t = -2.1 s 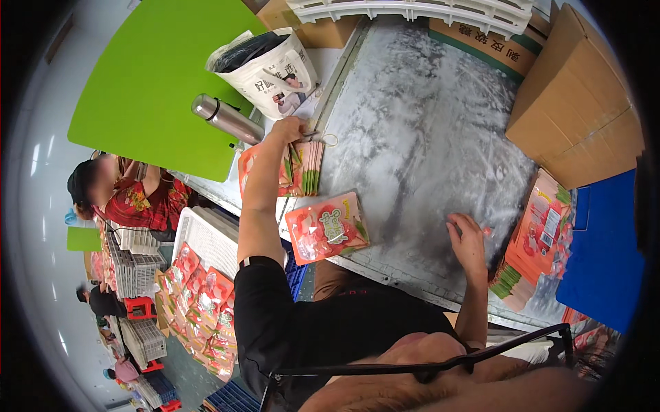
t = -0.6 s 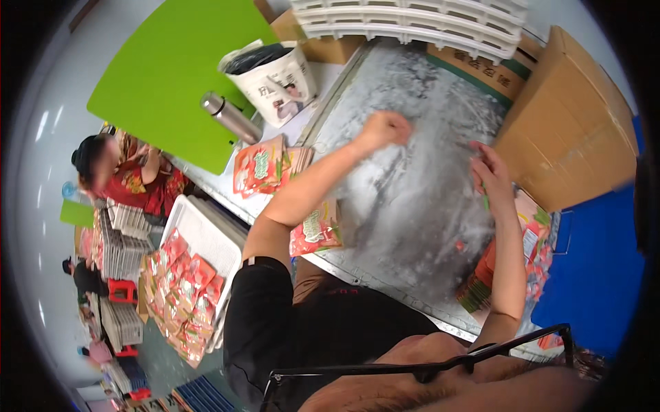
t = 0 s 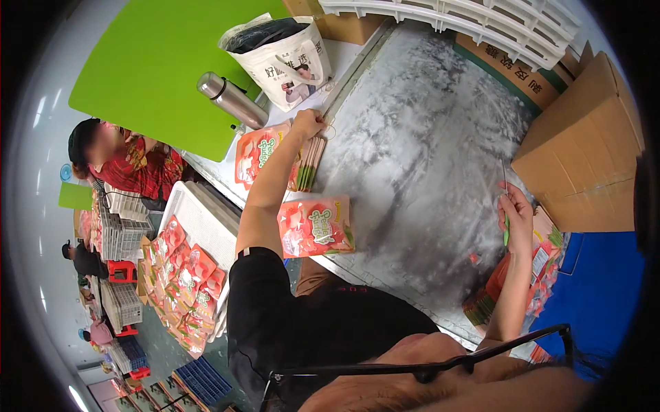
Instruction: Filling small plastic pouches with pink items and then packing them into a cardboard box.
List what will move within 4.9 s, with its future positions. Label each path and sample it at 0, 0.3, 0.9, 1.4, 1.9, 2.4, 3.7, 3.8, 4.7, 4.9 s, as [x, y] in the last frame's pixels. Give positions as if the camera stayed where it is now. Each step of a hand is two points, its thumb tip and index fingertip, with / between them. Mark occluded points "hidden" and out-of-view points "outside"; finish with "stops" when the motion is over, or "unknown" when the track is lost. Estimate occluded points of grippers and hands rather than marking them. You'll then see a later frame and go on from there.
green-handled knife: [505, 211] [503, 209] [553, 199] hidden hidden hidden hidden hidden [525, 156] [541, 143]
large plain cardboard box: [583, 154] [583, 154] [583, 154] [594, 156] [591, 155] [592, 155] [564, 138] [542, 126] [455, 93] [466, 88]
left hand: [325, 129]/[321, 125] [316, 116]/[313, 115] [312, 117]/[308, 116] [597, 132]/[614, 125] unknown
right hand: [501, 196]/[499, 184] [499, 196]/[498, 183] [558, 215]/[557, 207] unknown

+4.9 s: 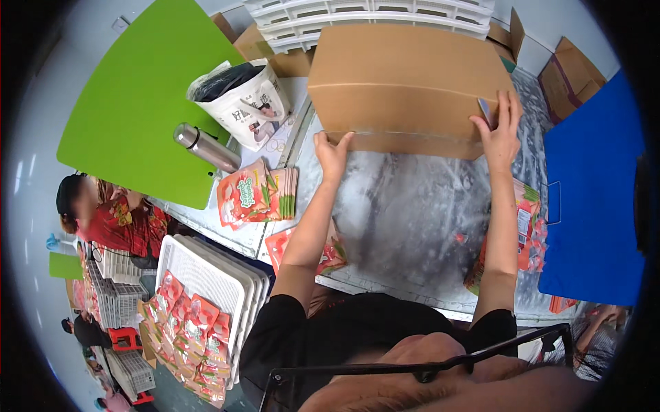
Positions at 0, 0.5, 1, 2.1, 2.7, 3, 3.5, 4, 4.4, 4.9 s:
green-handled knife: [486, 113] [349, 165] [365, 165] [496, 194] [478, 188] [499, 197] [472, 188] [443, 179] [427, 192] [463, 171]
left hand: [347, 135]/[332, 135] [335, 139]/[336, 135] [336, 141]/[337, 139] [349, 148]/[337, 139] [347, 179]/[348, 166] [379, 190]/[373, 163] [405, 151]/[406, 148] [391, 136]/[394, 136] [387, 132]/[391, 135] [397, 123]/[408, 124]
right hand: [472, 116]/[501, 93] [331, 147]/[328, 167] [347, 139]/[348, 151] [503, 161]/[489, 171] [466, 156]/[461, 166] [506, 160]/[494, 165] [415, 167]/[419, 168] [443, 155]/[438, 155] [430, 170]/[428, 171] [474, 158]/[464, 158]

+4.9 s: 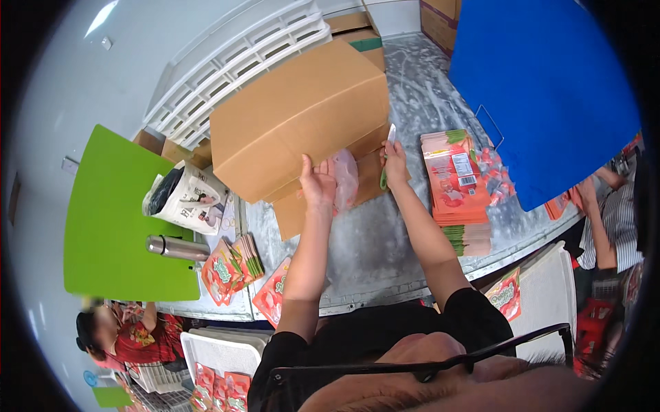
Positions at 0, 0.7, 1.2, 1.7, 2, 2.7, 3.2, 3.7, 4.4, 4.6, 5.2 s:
green-handled knife: [388, 158] [414, 124] [432, 101] [374, 146] [363, 168] [358, 172] [355, 175] [377, 162] [394, 147] [395, 144] [437, 157]
large plain cardboard box: [304, 126] [304, 122] [309, 120] [306, 130] [310, 127] [315, 131] [315, 131] [314, 133] [308, 125] [301, 133] [303, 171]
clear plastic bag of pink candies: [341, 177] [341, 177] [341, 177] [341, 177] [336, 204] [333, 193] [328, 194] [324, 205] stops
left hand: [300, 155]/[312, 150] [309, 144]/[322, 138] [310, 148]/[324, 142] [322, 168]/[323, 153] [335, 199]/[301, 184] [329, 194]/[300, 185] [336, 216]/[309, 192] [292, 210]/[274, 212] [267, 211]/[262, 206] [257, 215]/[255, 215] [277, 247]/[257, 238]
right hand: [390, 141]/[382, 147] [395, 116]/[397, 115] [402, 122]/[404, 122] [363, 151]/[367, 138] [332, 159]/[332, 142] [338, 164]/[336, 146] [364, 178]/[362, 168] [369, 164]/[377, 148] [382, 143]/[389, 129] [386, 145]/[393, 127] [423, 158]/[434, 141]

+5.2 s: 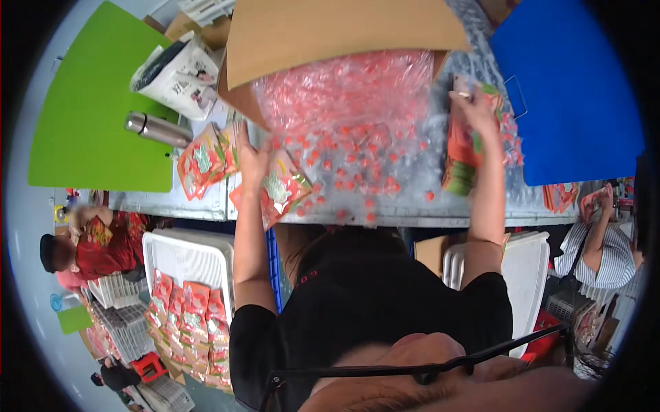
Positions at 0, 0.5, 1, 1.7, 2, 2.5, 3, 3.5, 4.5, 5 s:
green-handled knife: [464, 95] [481, 134] stops
large plain cardboard box: [345, 31] [345, 31] [345, 31] [345, 31] [345, 31] [345, 31] [331, 20] [331, 35] [343, 19] [352, 26]
clear plastic bag of pink candies: [345, 95] [345, 95] [345, 95] [345, 95] [345, 95] [345, 95] [345, 100] [352, 118] [379, 132] [365, 137]
left hand: [272, 137]/[251, 125] [360, 211]/[348, 178] [350, 163]/[351, 137] [279, 174]/[283, 167] [267, 179]/[270, 174] [278, 157]/[285, 146] [311, 124]/[275, 113] [351, 120]/[314, 109] [356, 104]/[344, 90] [345, 115]/[338, 103]
right hand: [450, 91]/[462, 83] [406, 171]/[412, 141] [364, 160]/[359, 134] [318, 181]/[308, 155] [299, 213]/[292, 182] [318, 166]/[312, 148] outside outside outside outside

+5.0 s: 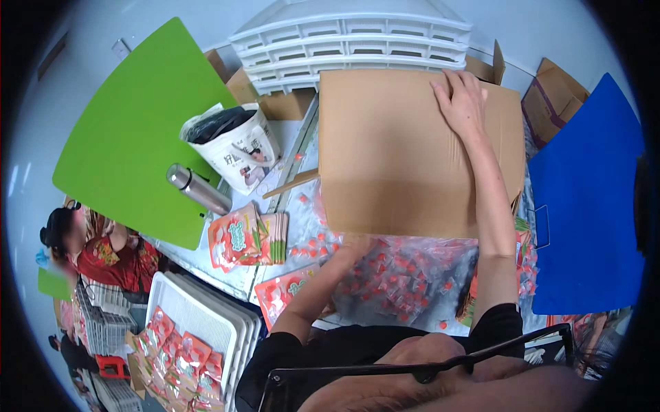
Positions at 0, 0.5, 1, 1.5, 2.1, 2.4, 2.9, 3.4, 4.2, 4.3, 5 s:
large plain cardboard box: [415, 154] [406, 166] [411, 157] [411, 172] [413, 172] [411, 171] [410, 151] [414, 141] [390, 29] [397, 28] outside
left hand: [383, 231]/[379, 217] [351, 267]/[343, 261] [293, 99]/[308, 104] [317, 123]/[329, 130] [312, 137]/[321, 141] [308, 148]/[316, 151] [305, 152]/[311, 154] [297, 129]/[302, 128] outside outside [308, 16]/[298, 3]
right hand: [436, 84]/[447, 70] [432, 85]/[445, 72] [434, 89]/[446, 74] [452, 112]/[464, 88] [511, 217]/[504, 212] [510, 236]/[503, 226] [507, 234]/[506, 215] [524, 220]/[518, 197] [598, 64]/[582, 47] [570, 30]/[554, 23] [476, 9]/[486, 0]

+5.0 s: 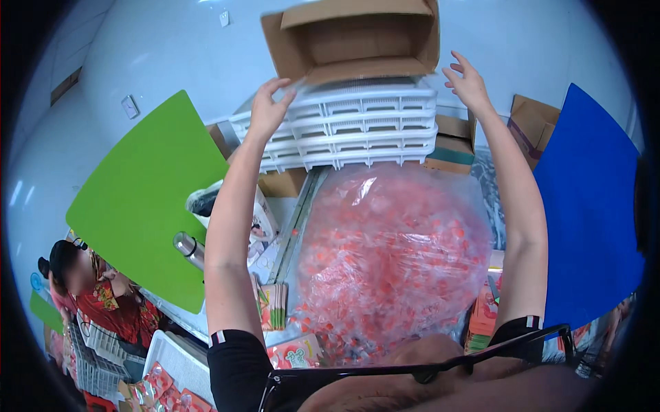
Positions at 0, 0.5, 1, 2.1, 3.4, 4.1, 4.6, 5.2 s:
clear plastic bag of pink candies: [392, 252] [396, 255] [396, 228] [388, 250] [388, 263] stops
pink printed pouch bunch: [296, 354] [296, 354] [296, 354] [296, 354] [305, 371] [306, 327] [307, 347] [246, 404]
left hand: [295, 96]/[286, 83] [365, 308]/[373, 266] [375, 267]/[374, 225] [374, 304]/[373, 272] [301, 373]/[298, 339] [319, 331]/[328, 305] [291, 341]/[298, 305] [273, 393]/[239, 361]
right hand: [442, 68]/[451, 54] [419, 297]/[423, 256] [417, 247]/[416, 213] [384, 300]/[386, 274] [354, 329]/[353, 313] [361, 324]/[363, 309] [333, 361]/[329, 340] [301, 350]/[297, 328]

